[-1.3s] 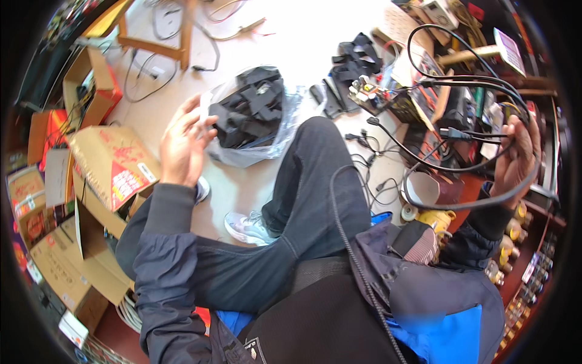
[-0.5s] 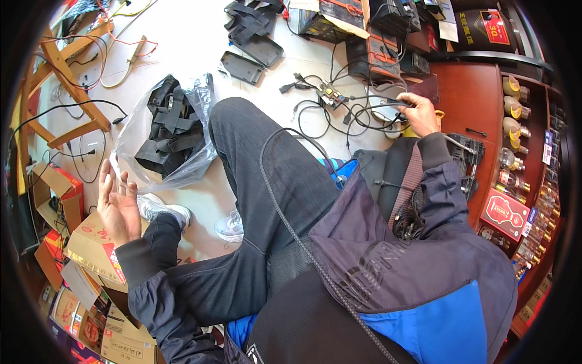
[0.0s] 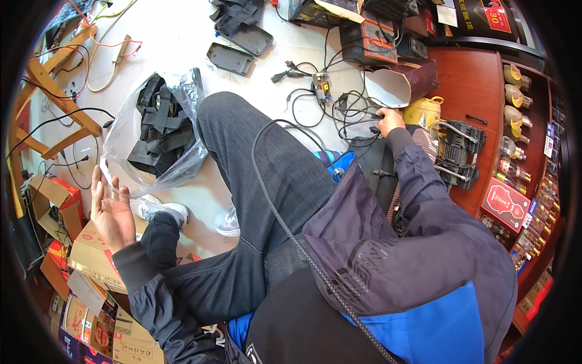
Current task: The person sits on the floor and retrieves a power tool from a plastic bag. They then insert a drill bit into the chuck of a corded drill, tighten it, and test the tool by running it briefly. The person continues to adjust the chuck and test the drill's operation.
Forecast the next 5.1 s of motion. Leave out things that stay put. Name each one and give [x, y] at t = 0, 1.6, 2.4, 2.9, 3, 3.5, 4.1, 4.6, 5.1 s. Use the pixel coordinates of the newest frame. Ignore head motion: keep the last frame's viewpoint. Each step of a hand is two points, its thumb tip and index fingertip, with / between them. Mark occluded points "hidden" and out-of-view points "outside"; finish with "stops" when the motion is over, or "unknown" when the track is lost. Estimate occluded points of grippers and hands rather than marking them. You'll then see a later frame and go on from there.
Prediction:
clear plastic bag: [156, 133] [157, 132] [133, 154] [123, 163] [124, 166] [125, 159] [126, 154] [129, 164] [122, 170]
small bare circuit board with black cables: [324, 90] [323, 92] hidden hidden hidden [195, 140] hidden hidden hidden
bundle of black straps: [162, 126] [162, 126] [158, 136] [167, 128] [163, 108] outside [129, 70] stops
black plastic case cover: hidden hidden hidden hidden [142, 181] [142, 181] [148, 177] [155, 174] [152, 154]
left hand: [99, 186]/[97, 167] [97, 189]/[95, 170] [105, 190]/[105, 170] [105, 193]/[106, 172] [106, 194]/[105, 172] [108, 194]/[107, 172] [111, 200]/[114, 177] [108, 205]/[110, 185] [108, 199]/[111, 179]
right hand: [381, 119]/[377, 113] [377, 120]/[376, 116] [170, 126]/[156, 104] [185, 114]/[171, 102] [189, 93]/[178, 77] outside [198, 147]/[192, 137] [199, 146]/[196, 143] [208, 100]/[207, 100]

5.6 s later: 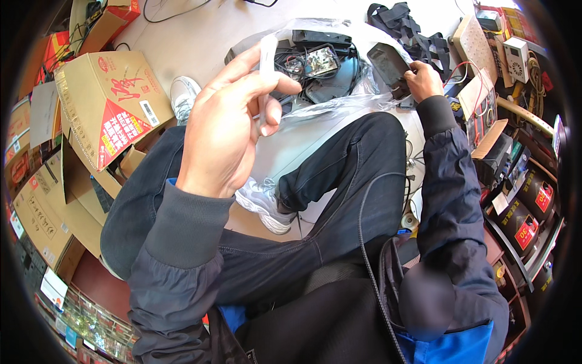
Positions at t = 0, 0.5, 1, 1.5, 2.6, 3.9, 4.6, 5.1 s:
clear plastic bag: [318, 73] [326, 70] [312, 88] [318, 76] [321, 66] [309, 76] [314, 77] [312, 85]
black plastic case cover: [390, 67] [327, 87] [310, 119] [316, 108] [316, 108] [316, 108] [316, 108] hidden
open black charger with exposed circuit board and cord: [316, 62] [316, 62] [316, 62] [316, 62] [316, 62] [397, 67] [379, 74] [406, 83]
left hand: [268, 74]/[276, 49] [254, 71]/[266, 50] [262, 80]/[267, 56] [264, 74]/[271, 52] [250, 71]/[250, 52] [237, 73]/[246, 52] [213, 52]/[222, 14] [252, 50]/[253, 15]
right hand: [408, 71]/[410, 66] [348, 84]/[344, 74] [321, 119]/[336, 101] [365, 81]/[367, 83] [354, 70]/[358, 73] [420, 84]/[416, 85] [390, 87]/[387, 81] [418, 95]/[411, 84]

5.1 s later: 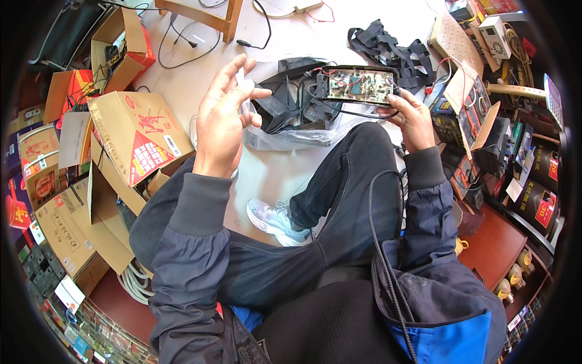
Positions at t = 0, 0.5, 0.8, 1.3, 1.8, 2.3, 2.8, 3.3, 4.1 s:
clear plastic bag: [293, 105] [304, 110] stops
open black charger with exposed circuit board and cord: [357, 85] [384, 108] [383, 103] [369, 98] stops
left hand: [245, 85]/[244, 60] [254, 89]/[252, 64] [256, 90]/[253, 66] [255, 93]/[253, 68] [257, 93]/[254, 69] [255, 95]/[252, 70] stops
right hand: [392, 98]/[386, 91] [411, 118]/[400, 106] [406, 117]/[396, 108] [395, 112]/[384, 106] stops

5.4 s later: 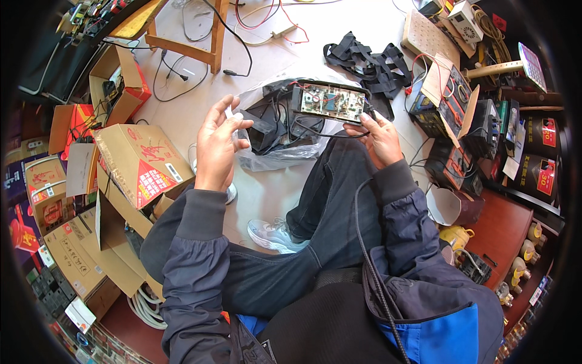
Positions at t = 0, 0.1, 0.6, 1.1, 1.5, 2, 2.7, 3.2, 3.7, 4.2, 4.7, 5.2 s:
clear plastic bag: [284, 124] [283, 124] [282, 124] [282, 124] [282, 123] [282, 123] [289, 119] [297, 120] [292, 119] [291, 114] [294, 105] [298, 118]
open black charger with exposed circuit board and cord: [330, 102] [330, 101] [329, 103] [329, 103] [328, 104] [330, 103] [457, 26] hidden [484, 13] [401, 68] [376, 100] [379, 99]
right hand: [364, 113]/[355, 111] [364, 113]/[355, 111] [366, 114]/[354, 114] [365, 116]/[354, 113] [364, 116]/[354, 111] [367, 114]/[354, 113] [496, 77]/[483, 65] unknown

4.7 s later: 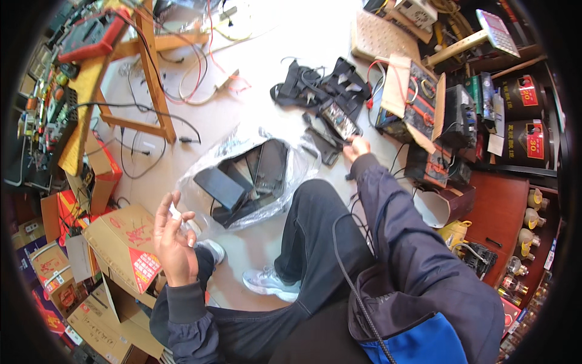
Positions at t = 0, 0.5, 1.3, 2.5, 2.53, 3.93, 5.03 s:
clear plastic bag: [244, 180] [252, 190] [235, 204] [211, 208] [212, 208] [231, 200] [236, 212]
left hand: [175, 218]/[170, 195] [193, 188]/[189, 169] [175, 202]/[183, 193] [177, 237]/[186, 219] [177, 236]/[186, 219] [181, 203]/[184, 196] [200, 169]/[200, 160]
right hand: [349, 137]/[347, 134] [352, 143]/[353, 139] [253, 188]/[247, 180] [251, 229]/[251, 209] [250, 232]/[249, 213] [244, 218]/[244, 210] [244, 168]/[242, 160]

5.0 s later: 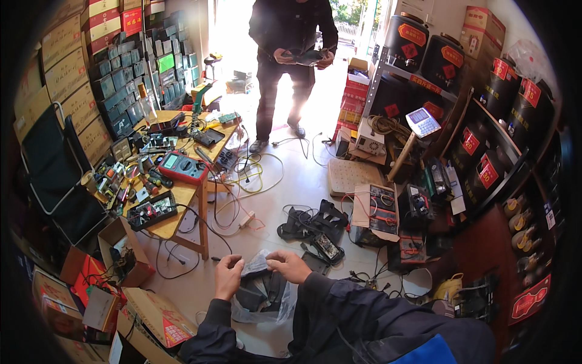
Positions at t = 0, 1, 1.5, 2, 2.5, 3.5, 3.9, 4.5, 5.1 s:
left hand: [242, 261]/[240, 258] [274, 286]/[271, 275] [276, 289]/[274, 279] [277, 290]/[274, 279] [277, 290]/[274, 280] [277, 287]/[271, 286] [259, 269]/[248, 280] [259, 266]/[248, 277] [259, 264]/[248, 276]
right hand: [268, 261]/[266, 259] [244, 275]/[244, 275] [246, 275]/[246, 276] [247, 275]/[248, 277] [247, 275]/[248, 277] [248, 275]/[247, 276] [282, 205]/[291, 200] [304, 190]/[316, 182] [315, 176]/[332, 167]

